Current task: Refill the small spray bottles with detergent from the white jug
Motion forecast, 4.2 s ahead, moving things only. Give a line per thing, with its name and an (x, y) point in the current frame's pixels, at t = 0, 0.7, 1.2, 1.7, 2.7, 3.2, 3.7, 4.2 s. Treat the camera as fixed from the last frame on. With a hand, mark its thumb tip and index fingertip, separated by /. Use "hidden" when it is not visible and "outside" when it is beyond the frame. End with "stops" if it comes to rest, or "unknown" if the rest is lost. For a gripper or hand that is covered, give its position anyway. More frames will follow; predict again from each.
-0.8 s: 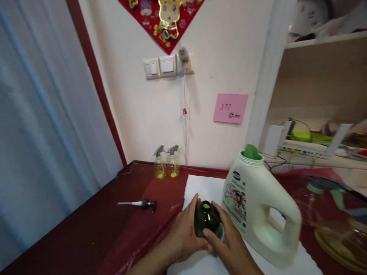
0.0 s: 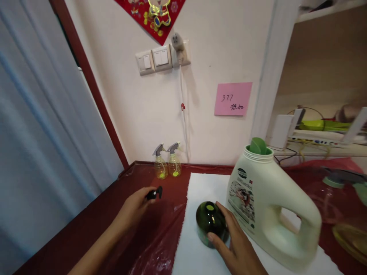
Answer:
black pump head with tube: (153, 195) (202, 176) (208, 197) (209, 198) (210, 201) (212, 199) stops
left hand: (154, 198)/(159, 191) (209, 181)/(206, 170) (215, 207)/(212, 195) (215, 208)/(213, 196) (216, 216)/(211, 202) stops
right hand: (214, 230)/(216, 204) (213, 232)/(214, 201) (214, 232)/(214, 200) (215, 231)/(219, 198) (213, 208)/(211, 201) (214, 208)/(215, 192) (213, 208)/(217, 194) (212, 208)/(221, 192)

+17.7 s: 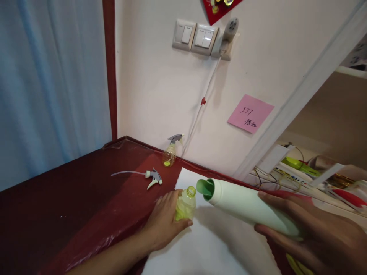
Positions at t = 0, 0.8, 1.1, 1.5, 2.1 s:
white detergent jug: (258, 208) (266, 206) (266, 205) (267, 204) (269, 203)
right hand: (266, 226)/(262, 199) (260, 222)/(256, 198) (259, 221)/(252, 198) (261, 220)/(252, 196) (264, 222)/(252, 198)

